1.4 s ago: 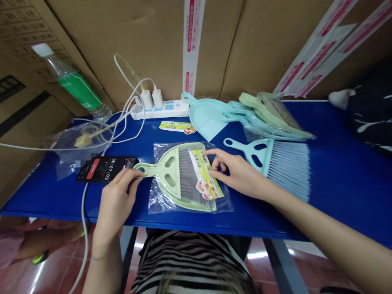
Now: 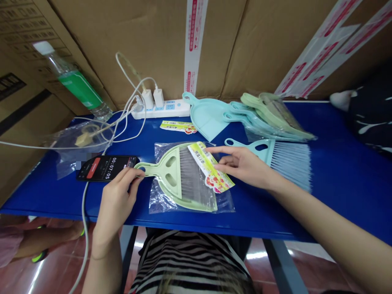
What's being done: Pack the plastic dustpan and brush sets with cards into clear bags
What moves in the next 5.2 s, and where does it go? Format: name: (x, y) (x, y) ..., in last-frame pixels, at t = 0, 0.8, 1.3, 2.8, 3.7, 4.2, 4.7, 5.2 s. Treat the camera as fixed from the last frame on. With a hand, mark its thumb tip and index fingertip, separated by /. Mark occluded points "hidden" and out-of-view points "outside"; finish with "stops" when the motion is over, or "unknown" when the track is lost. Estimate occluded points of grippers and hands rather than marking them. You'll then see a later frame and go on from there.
yellow label card: (211, 167) (211, 168) (213, 166) (201, 175) (200, 174) (199, 174) (196, 174) (193, 175)
right hand: (210, 170)/(199, 152) (213, 172)/(210, 156) (214, 169)/(211, 154) (209, 176)/(204, 170) (204, 178)/(213, 165) (209, 178)/(203, 162) (206, 178)/(199, 163) (205, 177)/(194, 162)

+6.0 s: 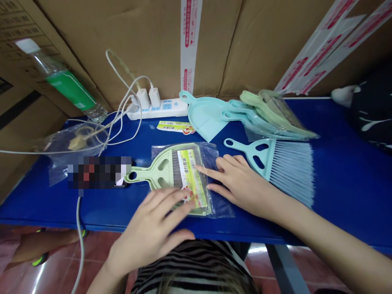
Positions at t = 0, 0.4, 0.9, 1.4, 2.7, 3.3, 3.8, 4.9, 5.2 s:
green dustpan and brush set in clear bag: (175, 177) (178, 175) (187, 175) (189, 172) stops
left hand: (189, 221)/(192, 204) (186, 219)/(201, 215) (157, 199)/(175, 200) (173, 200)/(177, 189) (183, 230)/(186, 213) (154, 202)/(160, 198) (156, 201)/(161, 199) (163, 191)/(164, 193) (164, 185)/(165, 187)
right hand: (205, 183)/(195, 168) (217, 160)/(208, 150) (232, 174)/(222, 171) (223, 187)/(230, 193) (218, 191)/(231, 201) (217, 190)/(231, 187) (211, 220)/(220, 199) (214, 193)/(215, 203) (212, 185)/(217, 193)

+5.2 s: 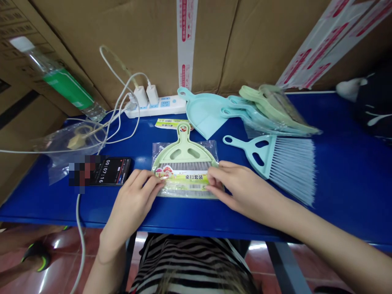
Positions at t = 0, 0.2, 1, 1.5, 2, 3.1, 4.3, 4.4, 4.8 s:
left hand: (161, 183)/(162, 185) (161, 181)/(162, 183) (164, 189)/(182, 181) (162, 189)/(183, 180) (152, 185)/(175, 180) (166, 180)/(159, 186) (158, 188)/(178, 180) (156, 187)/(176, 180) (140, 184)/(162, 180)
right hand: (210, 182)/(215, 190) (213, 180)/(211, 185) (218, 176)/(211, 180) (194, 189)/(190, 185) (208, 185)/(205, 186) (199, 180)/(209, 185) (201, 186)/(200, 187) (201, 185)/(203, 189) (210, 180)/(213, 189)

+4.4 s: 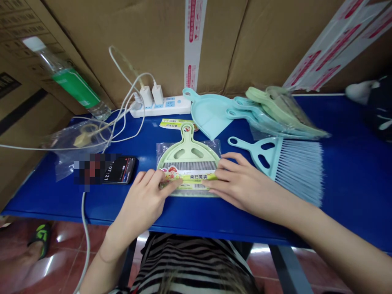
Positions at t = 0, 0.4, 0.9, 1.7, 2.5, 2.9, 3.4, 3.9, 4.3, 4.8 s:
left hand: (161, 186)/(180, 180) (146, 183)/(167, 180) (144, 186)/(160, 181) (165, 185)/(187, 181) (160, 182)/(177, 182) (147, 179)/(166, 179) (148, 177)/(160, 181) (165, 186)/(179, 179) (164, 184)/(176, 181) (147, 177)/(161, 181)
right hand: (207, 186)/(207, 189) (216, 181)/(218, 190) (215, 181)/(222, 190) (197, 196)/(193, 182) (218, 184)/(219, 190) (218, 182)/(221, 190) (216, 182)/(223, 191) (197, 196)/(190, 181) (198, 198)/(193, 186) (213, 184)/(210, 189)

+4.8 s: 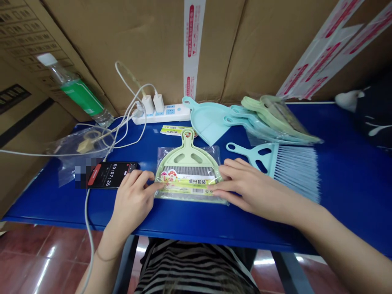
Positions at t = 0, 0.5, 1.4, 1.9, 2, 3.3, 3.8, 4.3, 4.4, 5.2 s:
green dustpan and brush set in clear bag: (188, 170) (189, 171) (187, 171) (191, 167) (192, 164) hidden hidden (283, 108) (282, 108) (293, 113)
yellow label card: (188, 183) (190, 185) (187, 185) (196, 178) (198, 174) hidden hidden hidden hidden hidden
left hand: (149, 182)/(162, 186) (162, 186)/(160, 194) (173, 196)/(177, 187) (169, 192)/(172, 186) (174, 201)/(180, 193) (176, 204)/(186, 193) (175, 203)/(184, 193) (175, 203)/(182, 195) (175, 203)/(181, 194) (171, 184)/(179, 176)
right hand: (212, 189)/(210, 194) (218, 185)/(226, 196) (200, 196)/(194, 176) (216, 167)/(214, 140) (218, 161)/(212, 141) unknown

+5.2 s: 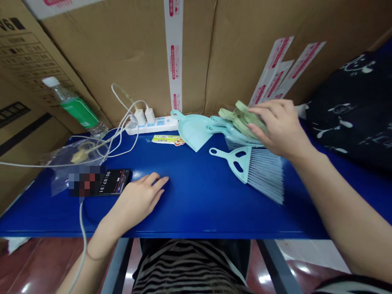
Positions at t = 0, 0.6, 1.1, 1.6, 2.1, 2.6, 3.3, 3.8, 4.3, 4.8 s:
light blue dustpan: (195, 131) (194, 131) (181, 161) (187, 192) (185, 196) (186, 194) (184, 191) stops
light blue hand brush: (248, 165) (248, 169) (246, 176) (224, 184) (188, 193) (187, 189) (188, 187) (188, 188) (183, 188) (183, 188)
left hand: (161, 186)/(168, 180) (182, 152)/(191, 147) (178, 185)/(182, 186) (201, 237)/(212, 227) (146, 188)/(147, 167) (149, 190)/(162, 176) (148, 190)/(162, 183) (148, 190)/(162, 184) (144, 189)/(157, 185) (143, 190)/(156, 185)
right hand: (244, 124)/(240, 115) (220, 160)/(216, 156) (216, 161)/(208, 156) (195, 172)/(185, 166) (161, 180)/(157, 175) (185, 197)/(172, 174) (186, 208)/(170, 180) (186, 210)/(169, 182) (192, 161)/(179, 155) (182, 141)/(183, 146)

